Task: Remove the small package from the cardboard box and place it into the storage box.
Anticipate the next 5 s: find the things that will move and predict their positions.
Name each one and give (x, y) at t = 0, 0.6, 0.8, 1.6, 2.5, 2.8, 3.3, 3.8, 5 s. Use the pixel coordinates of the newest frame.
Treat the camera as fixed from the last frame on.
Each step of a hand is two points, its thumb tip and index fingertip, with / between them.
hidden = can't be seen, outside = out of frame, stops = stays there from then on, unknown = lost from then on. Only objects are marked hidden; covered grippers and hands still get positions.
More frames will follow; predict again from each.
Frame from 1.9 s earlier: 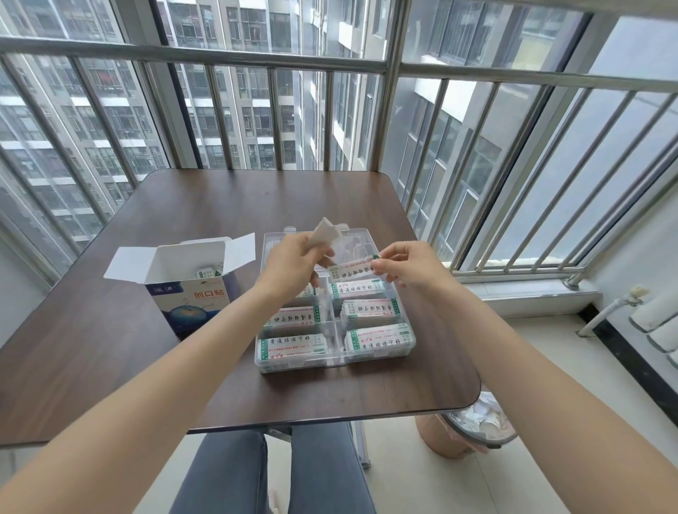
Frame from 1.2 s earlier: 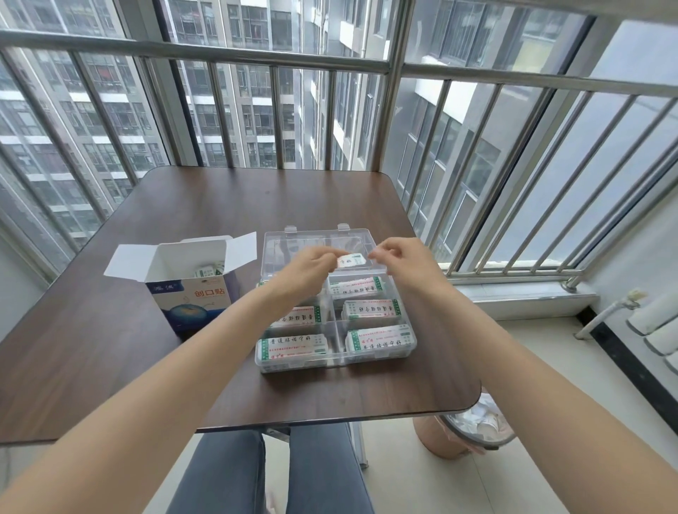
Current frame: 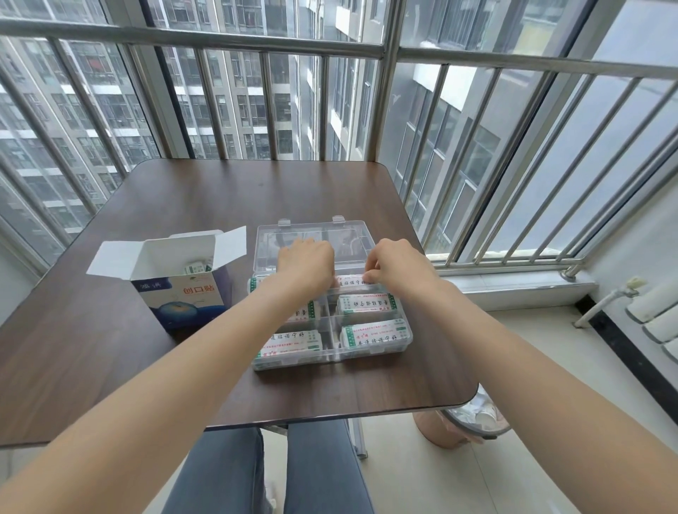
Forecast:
blue and white cardboard box: (180, 284) (180, 284) (180, 284) (178, 267) (173, 297) (165, 296) stops
bunch of green and white wrapped bandages: (196, 268) (196, 268) (195, 268) (193, 266) (177, 242) (191, 238) (285, 258) (308, 246) (306, 237)
green and white wrapped bandage: hidden hidden hidden hidden hidden hidden hidden (337, 259) (354, 260)
left hand: (333, 274)/(327, 265) (337, 248)/(335, 241) (282, 248)/(281, 212) (168, 321)/(141, 242) (166, 322)/(138, 227) (199, 242)/(199, 190) (303, 258)/(308, 259) (320, 256)/(316, 252) (309, 239)/(310, 238)
right hand: (364, 276)/(368, 274) (358, 251)/(360, 254) (306, 235)/(303, 226) (198, 283)/(215, 248) (202, 232)/(205, 235) (201, 248)/(197, 246) (294, 239)/(301, 233) (338, 238)/(348, 225) (364, 253)/(369, 250)

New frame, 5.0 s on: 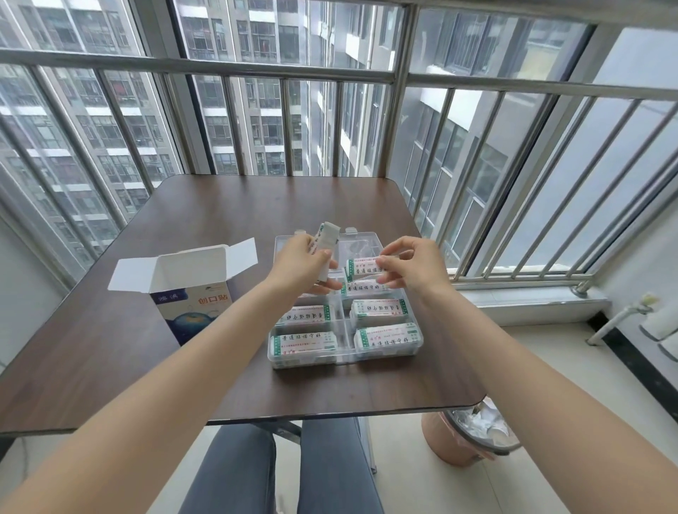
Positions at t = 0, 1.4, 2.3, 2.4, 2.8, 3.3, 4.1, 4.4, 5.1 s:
bunch of green and white wrapped bandages: (323, 245) (315, 234) (342, 261) (343, 260) (336, 255) (350, 271) (352, 259) (356, 265) (364, 257)
green and white wrapped bandage: (367, 267) (379, 253) (362, 286) (363, 287) (362, 287) (371, 287) stops
left hand: (326, 246)/(326, 246) (328, 233)/(326, 236) (349, 262)/(342, 272) (349, 260)/(343, 270) (348, 262)/(340, 264) (353, 257)/(360, 264) (360, 274)/(352, 253) (346, 249)/(358, 254) (363, 267)/(366, 269)
right hand: (377, 261)/(381, 258) (380, 237)/(379, 245) (365, 283)/(367, 277) (366, 281)/(378, 272) (365, 274)/(380, 269) (358, 263)/(366, 257) (367, 268)/(370, 250) (367, 269)/(370, 253) (369, 261)/(368, 249)

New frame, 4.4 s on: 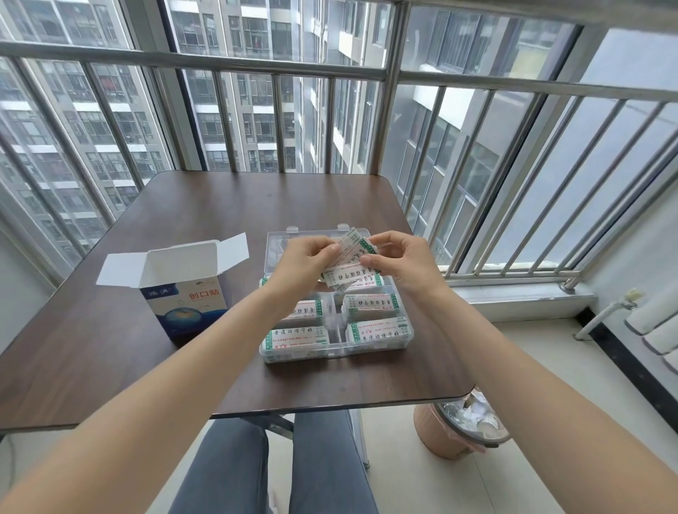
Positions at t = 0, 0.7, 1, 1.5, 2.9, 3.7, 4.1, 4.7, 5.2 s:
bunch of green and white wrapped bandages: (347, 260) (356, 252) (358, 259) (356, 279) (361, 280) (358, 281) (360, 280) (360, 282) (357, 289)
left hand: (338, 244)/(350, 249) (354, 262)/(357, 264) (336, 255)/(342, 255) (336, 271)/(335, 268) (348, 281)/(339, 274) (334, 284)/(335, 276) (347, 281)/(346, 275) (347, 286)/(342, 278) (324, 236)/(327, 233)
right hand: (359, 264)/(362, 248) (360, 256)/(360, 244) (364, 256)/(360, 247) (361, 276)/(362, 270) (370, 277)/(374, 274) (367, 277)/(369, 273) (365, 277)/(368, 276) (368, 277)/(376, 272) (349, 250)/(354, 255)

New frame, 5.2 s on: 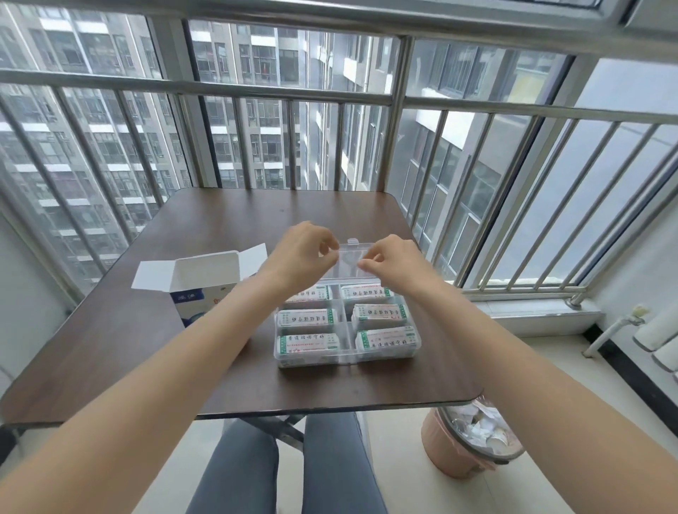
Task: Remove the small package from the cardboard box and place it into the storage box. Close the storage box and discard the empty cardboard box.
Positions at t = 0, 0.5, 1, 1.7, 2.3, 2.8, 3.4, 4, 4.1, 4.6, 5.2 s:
blue and white cardboard box: (208, 294) (206, 299) (209, 267) (250, 263) (228, 272) (226, 288) (210, 287) stops
green and white wrapped bandage: hidden hidden (198, 266) (210, 269) (219, 271) (287, 281) (302, 310) (299, 319) (299, 319) (306, 318) (306, 318)
left hand: (336, 245)/(338, 243) (207, 307)/(189, 242) (215, 296)/(187, 231) (243, 288)/(235, 235) (228, 309)/(220, 243) (221, 294)/(209, 234) (263, 314)/(279, 289) (274, 323)/(281, 280) (273, 323)/(281, 280) (277, 303)/(291, 285) (307, 286)/(315, 275)
right hand: (358, 259)/(362, 264) (247, 265)/(246, 258) (253, 271)/(230, 264) (247, 283)/(243, 282) (237, 273)/(243, 276) (292, 269)/(293, 270) (307, 301)/(309, 301) (297, 311)/(303, 306) (297, 311)/(303, 307) (322, 292)/(319, 282) (365, 265)/(365, 256)

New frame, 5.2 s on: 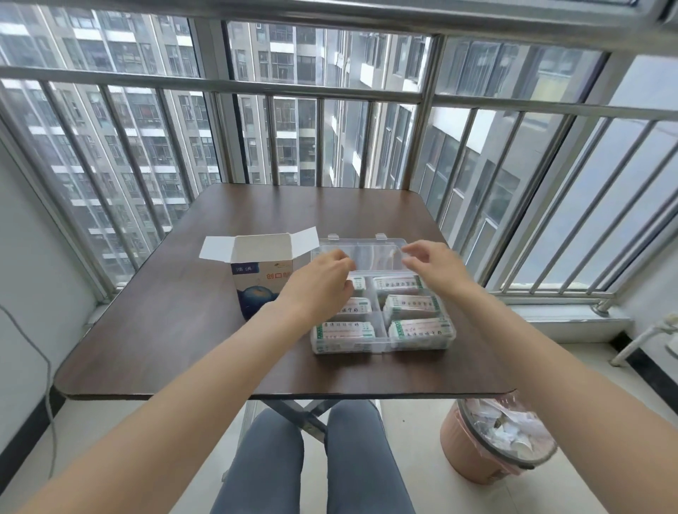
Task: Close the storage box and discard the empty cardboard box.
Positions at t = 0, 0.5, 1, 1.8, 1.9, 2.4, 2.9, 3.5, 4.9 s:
left hand: (347, 274)/(353, 264) (350, 249)/(354, 234) (342, 220)/(331, 163) (323, 237)/(321, 203) (330, 240)/(333, 214) (340, 318)/(358, 290) (348, 349)/(362, 313) (355, 342)/(344, 327) (345, 343)/(343, 323)
right hand: (402, 256)/(400, 249) (413, 275)/(410, 257) (425, 265)/(427, 248) (435, 230)/(438, 214) (442, 239)/(440, 224) (442, 320)/(422, 299) (432, 334)/(419, 320) (418, 343)/(423, 321) (466, 364)/(448, 355)

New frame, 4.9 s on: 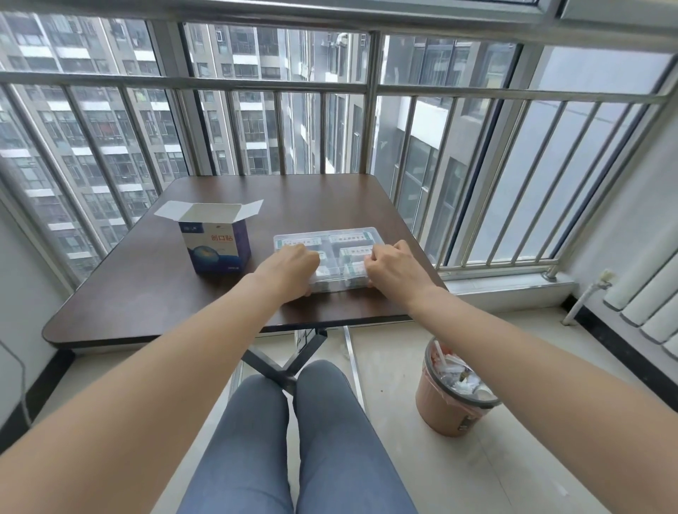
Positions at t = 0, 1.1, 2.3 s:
blue and white cardboard box: (215, 240) (234, 239) (514, 323)
left hand: (304, 285)/(302, 271) (187, 201)/(191, 184) (506, 299)/(499, 282)
right hand: (408, 296)/(390, 287) (243, 212)/(244, 209) (545, 323)/(546, 307)

